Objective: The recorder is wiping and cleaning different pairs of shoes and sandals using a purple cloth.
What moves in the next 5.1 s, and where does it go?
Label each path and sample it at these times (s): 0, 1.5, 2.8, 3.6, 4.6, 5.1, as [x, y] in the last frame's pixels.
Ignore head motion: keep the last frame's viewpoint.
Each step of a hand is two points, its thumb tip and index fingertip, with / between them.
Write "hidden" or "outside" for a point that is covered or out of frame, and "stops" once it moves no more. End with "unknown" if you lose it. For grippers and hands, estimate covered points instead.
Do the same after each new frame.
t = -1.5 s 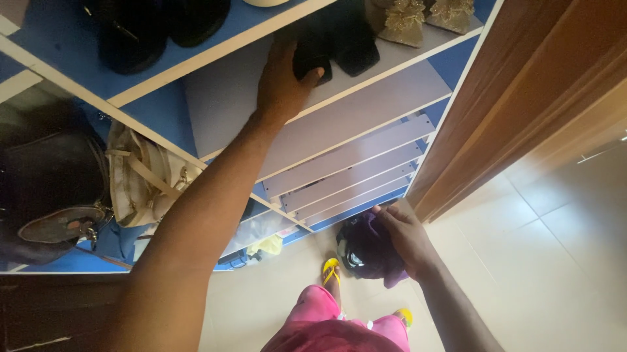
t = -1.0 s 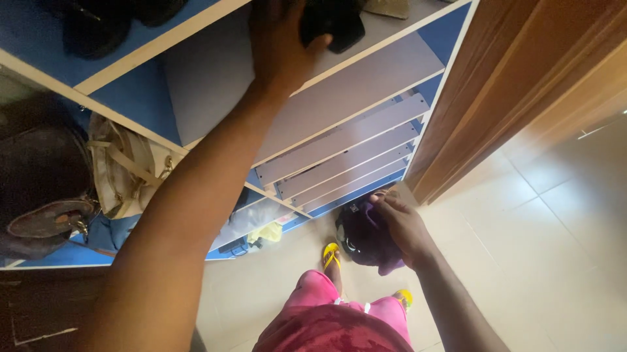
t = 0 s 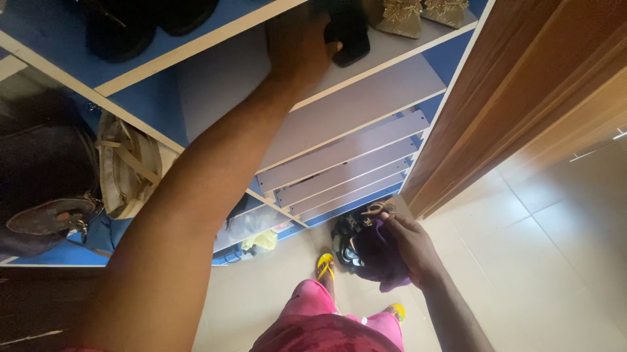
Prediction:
purple cloth: [378, 254] [405, 270] [387, 269] [355, 312] [362, 299] [429, 301]
black slide sandal with gold chain: hidden [342, 230] [342, 230] [342, 230] [361, 228] [392, 257]
tan strappy sandal: hidden [367, 217] [367, 217] [378, 210] [388, 224] [388, 224]
left hand: [343, 45]/[327, 18] [349, 155]/[347, 124] [368, 296]/[373, 289] [366, 210]/[365, 208] [359, 223]/[358, 221] [382, 232]/[390, 223]
right hand: [385, 211]/[374, 220] [429, 237]/[414, 241] [395, 295]/[402, 286] [341, 321]/[359, 317] [353, 307]/[368, 305] [441, 280]/[448, 281]

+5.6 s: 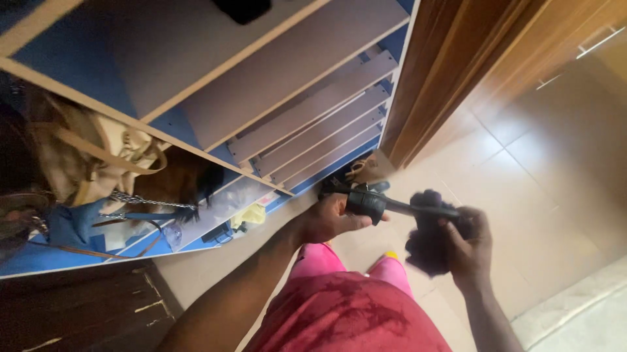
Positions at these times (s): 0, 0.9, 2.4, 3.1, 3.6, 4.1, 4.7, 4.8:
purple cloth: [429, 237] [387, 190] [386, 187] [351, 170] [353, 170] [358, 200] [357, 166] [349, 180]
black slide sandal with gold chain: [392, 204] [394, 191] [392, 182] [362, 139] [366, 128] [359, 122] [371, 145] [375, 158]
left hand: [366, 222]/[382, 211] [368, 251]/[375, 234] [355, 244]/[389, 191] [288, 133]/[359, 132] [290, 140]/[356, 123] [277, 139]/[336, 106] [325, 162]/[364, 180] [332, 171]/[363, 189]
right hand: [445, 222]/[456, 210] [372, 201]/[376, 182] [396, 183]/[401, 160] [349, 168]/[352, 155] [343, 168]/[348, 169] [363, 191]/[370, 175] [352, 155]/[358, 149] [355, 150]/[361, 147]

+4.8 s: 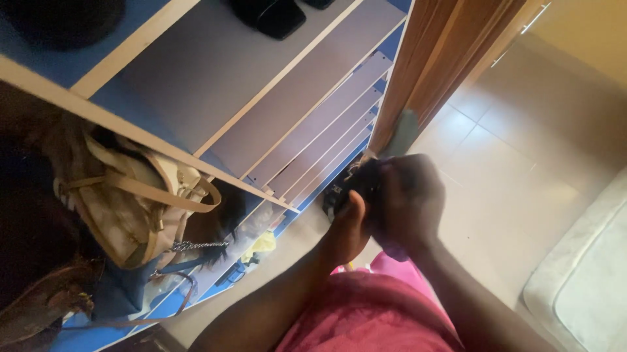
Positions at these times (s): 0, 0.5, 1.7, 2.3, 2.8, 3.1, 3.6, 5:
purple cloth: [384, 200] [386, 221] [393, 216] [400, 223] [431, 209] [441, 224] [462, 238] [503, 265]
black slide sandal with gold chain: [377, 166] [377, 160] [391, 181] [383, 169] [416, 166] [423, 192] [435, 193] [428, 231]
left hand: [350, 192]/[381, 201] [331, 182]/[386, 164] [354, 198]/[386, 176] [331, 196]/[366, 175] [358, 194]/[385, 173] [376, 208]/[399, 189] [395, 214]/[412, 200] [395, 252]/[394, 219]
right hand: [383, 169]/[389, 166] [386, 189]/[388, 184] [391, 216]/[395, 206] [390, 222]/[396, 220] [438, 163]/[441, 163] [439, 165]/[445, 163] [463, 157]/[473, 160] [529, 206]/[517, 205]

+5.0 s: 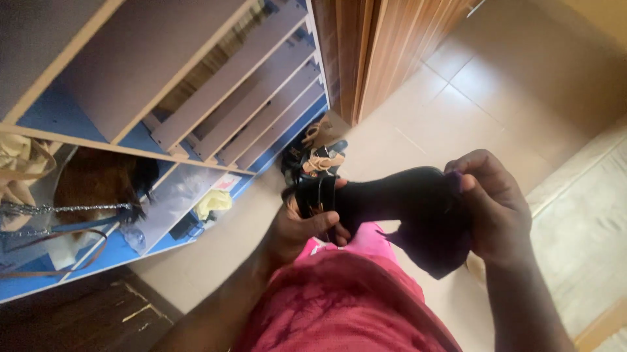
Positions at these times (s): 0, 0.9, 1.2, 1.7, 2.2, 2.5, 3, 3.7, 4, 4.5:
purple cloth: [436, 235] [418, 212] [434, 201] [416, 200] [401, 215] [399, 220] [434, 208] [374, 246] [391, 233] [402, 182]
black slide sandal with gold chain: [370, 198] [373, 194] [382, 189] [382, 184] [371, 185] [367, 189] [362, 194] [361, 165] [341, 168] [367, 191]
left hand: [331, 216]/[341, 184] [373, 233]/[383, 211] [387, 246]/[396, 209] [394, 262]/[397, 210] [384, 257]/[385, 209] [373, 258]/[362, 233] [364, 243]/[362, 225] [348, 187]/[330, 148] [342, 178]/[348, 172] [367, 204]/[366, 172]
right hand: [469, 177]/[461, 175] [442, 174]/[448, 177] [471, 170]/[479, 173] [432, 175]/[436, 177] [400, 193]/[400, 183] [395, 195]/[395, 184] [423, 187]/[432, 167] [370, 214]/[372, 209] [397, 191]/[393, 187] [418, 127]/[424, 133]

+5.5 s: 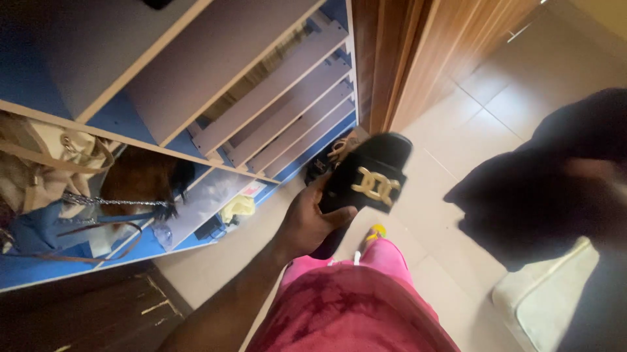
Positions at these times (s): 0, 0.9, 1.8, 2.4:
purple cloth: [519, 200] [331, 142] [318, 140] [317, 133]
black slide sandal with gold chain: [361, 191] [345, 80] [318, 72] [323, 98]
left hand: [354, 212]/[348, 172] [301, 88]/[348, 87] [287, 81]/[337, 80] [302, 107]/[329, 102]
right hand: [511, 161]/[519, 149] [315, 177]/[315, 130] [299, 185]/[320, 129] [317, 153]/[316, 103]

